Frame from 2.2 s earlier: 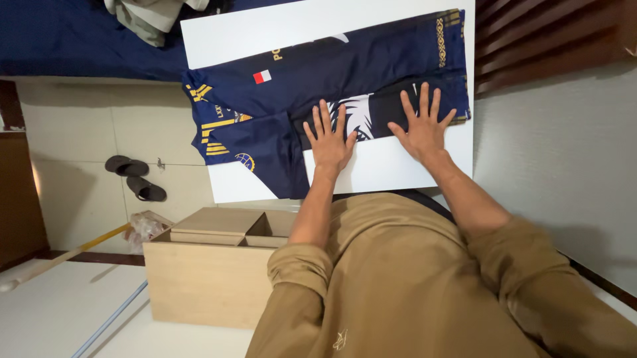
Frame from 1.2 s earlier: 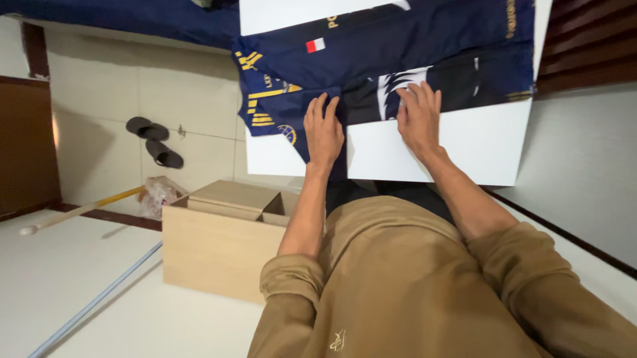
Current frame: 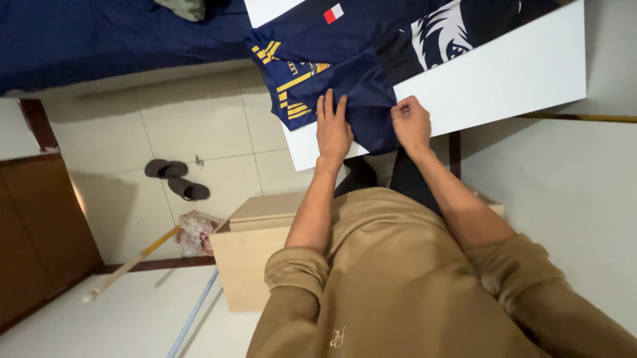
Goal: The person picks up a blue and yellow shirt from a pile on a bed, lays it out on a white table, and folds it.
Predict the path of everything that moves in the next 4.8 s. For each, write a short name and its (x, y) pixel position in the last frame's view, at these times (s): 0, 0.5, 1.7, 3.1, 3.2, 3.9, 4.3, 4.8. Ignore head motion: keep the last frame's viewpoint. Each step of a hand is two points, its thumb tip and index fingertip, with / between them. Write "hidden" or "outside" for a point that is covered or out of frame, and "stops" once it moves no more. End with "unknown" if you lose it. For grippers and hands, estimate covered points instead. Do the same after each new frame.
navy blue and yellow shirt: (403, 25) (403, 28) (388, 37) (397, 34) (399, 32) (387, 34) stops
left hand: (341, 125)/(343, 97) (349, 112)/(348, 87) (344, 59)/(346, 48) (376, 38)/(375, 11) (392, 35)/(400, 9) (440, 53)/(435, 22) (441, 54)/(437, 20) (441, 42)/(440, 13)
right hand: (394, 108)/(399, 109) (406, 85)/(407, 86) (450, 89)/(444, 73) (497, 12)/outside (500, 10)/outside outside outside (517, 5)/outside

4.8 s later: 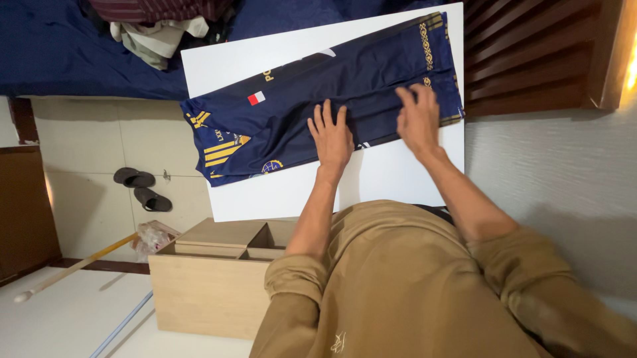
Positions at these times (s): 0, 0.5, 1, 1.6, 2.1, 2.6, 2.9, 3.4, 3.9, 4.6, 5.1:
left hand: (345, 130)/(343, 107) (342, 125)/(335, 100) (354, 125)/(358, 106) (363, 139)/(366, 101) (353, 138)/(353, 112) (352, 147)/(348, 116) (315, 146)/(310, 128) (258, 162)/(250, 148) (248, 153)/(244, 143) (227, 139)/(227, 131) (228, 140)/(223, 130)
right hand: (403, 111)/(399, 87) (377, 127)/(377, 99) (390, 131)/(381, 119) (388, 137)/(381, 118) (387, 126)/(382, 98) (379, 133)/(379, 100) (372, 133)/(365, 111) (296, 147)/(286, 138) (250, 137)/(243, 133) (238, 112)/(232, 105) (246, 134)/(236, 119)

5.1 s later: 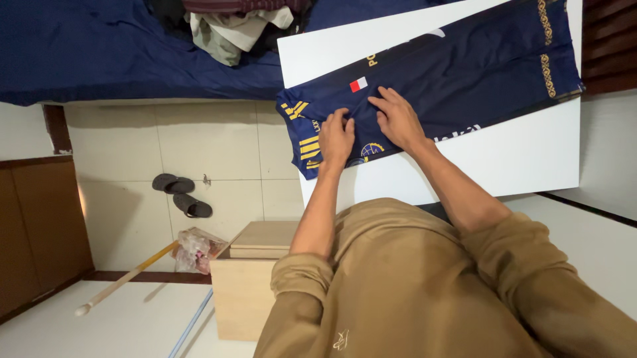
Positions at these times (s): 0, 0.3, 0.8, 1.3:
left hand: (352, 121)/(347, 110) (341, 145)/(331, 127) (335, 160)/(326, 144) (320, 163)/(313, 150)
right hand: (380, 113)/(372, 97) (375, 133)/(367, 120) (374, 147)/(365, 121) (381, 156)/(371, 133)

